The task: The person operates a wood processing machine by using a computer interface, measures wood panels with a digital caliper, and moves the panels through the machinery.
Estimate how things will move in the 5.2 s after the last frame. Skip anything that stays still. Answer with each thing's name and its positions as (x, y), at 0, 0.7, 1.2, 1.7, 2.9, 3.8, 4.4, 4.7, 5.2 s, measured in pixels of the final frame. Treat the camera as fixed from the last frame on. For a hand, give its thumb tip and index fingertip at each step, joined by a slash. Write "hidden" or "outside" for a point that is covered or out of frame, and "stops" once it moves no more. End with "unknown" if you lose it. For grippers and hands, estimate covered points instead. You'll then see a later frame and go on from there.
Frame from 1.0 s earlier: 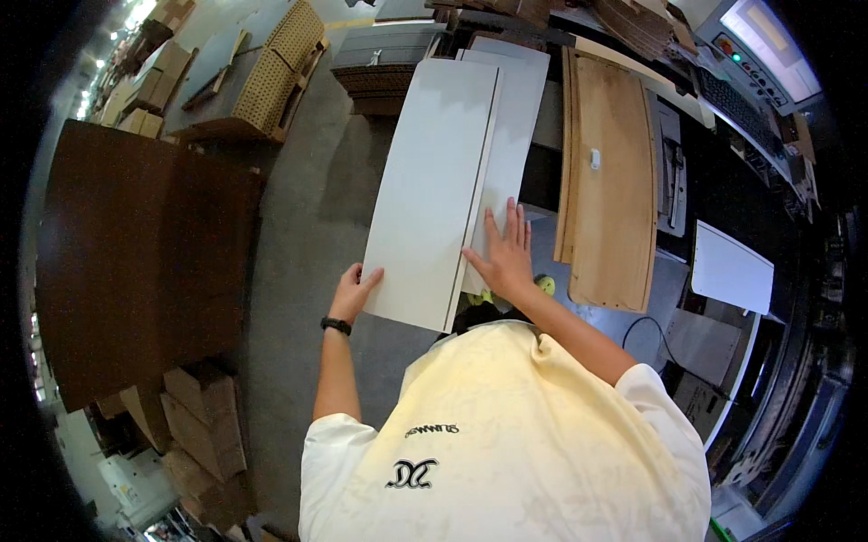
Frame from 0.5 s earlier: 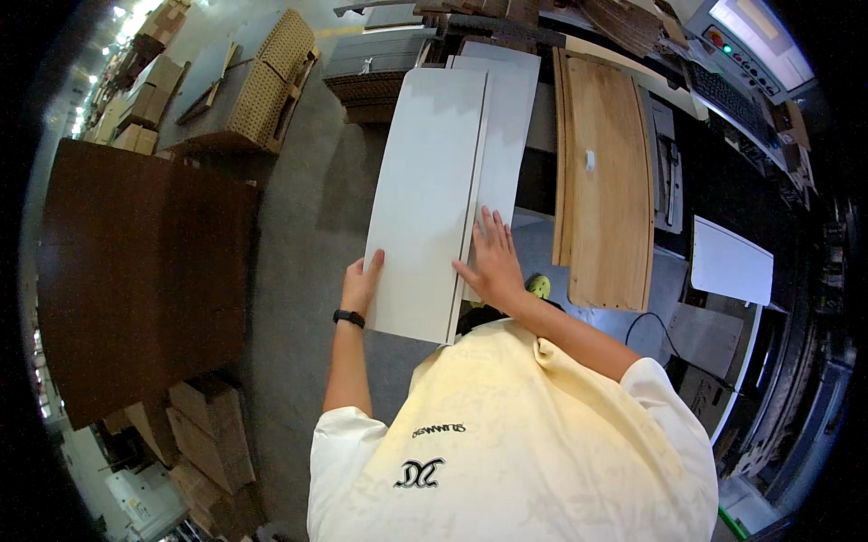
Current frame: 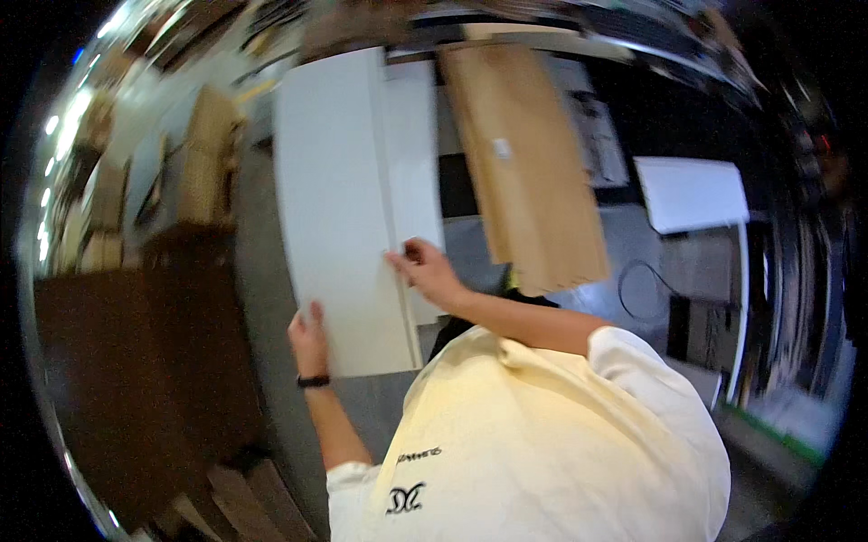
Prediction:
white grooved wood panel: (345, 210) (575, 140) (709, 191) (740, 225) (695, 201) (685, 195) stops
left hand: (317, 300)/(323, 305) (511, 222)/(491, 227) (685, 221)/(661, 226) (719, 258)/(701, 265) (651, 203)/(629, 197) (641, 227)/(622, 220) (621, 197)/(593, 199) (643, 238)/(623, 226) (639, 229)/(619, 225)
right hand: (388, 257)/(398, 256) (610, 211)/(607, 198) (723, 237)/(716, 227) (749, 269)/(732, 273) (734, 186)/(733, 190) (721, 175)/(728, 158) (728, 192)/(734, 184) (726, 196)/(734, 189) (715, 196)/(726, 190)

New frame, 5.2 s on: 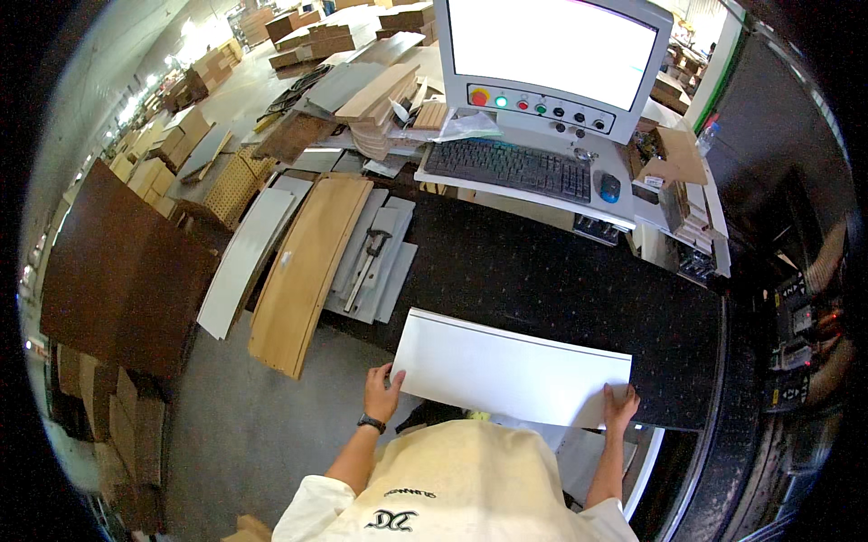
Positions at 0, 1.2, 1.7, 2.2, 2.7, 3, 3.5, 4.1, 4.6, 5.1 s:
white grooved wood panel: (515, 370) (511, 369) (512, 367) (515, 370) (526, 361) (538, 360) (531, 361) (528, 358) (524, 367) (524, 367)
left hand: (406, 376)/(392, 364) (402, 365)/(392, 357) (404, 366)/(390, 356) (410, 369)/(394, 358) (416, 366)/(407, 349) (419, 375)/(408, 351) (428, 395)/(411, 347) (421, 373)/(408, 348) (399, 384)/(396, 364) (367, 424)/(364, 412)
right hand: (605, 389)/(629, 385) (604, 389)/(628, 385) (603, 385)/(629, 383) (605, 388)/(633, 386) (622, 377)/(631, 379) (625, 377)/(638, 379) (629, 378)/(637, 381) (628, 378)/(642, 378) (617, 430)/(632, 429) (506, 497)/(511, 490)

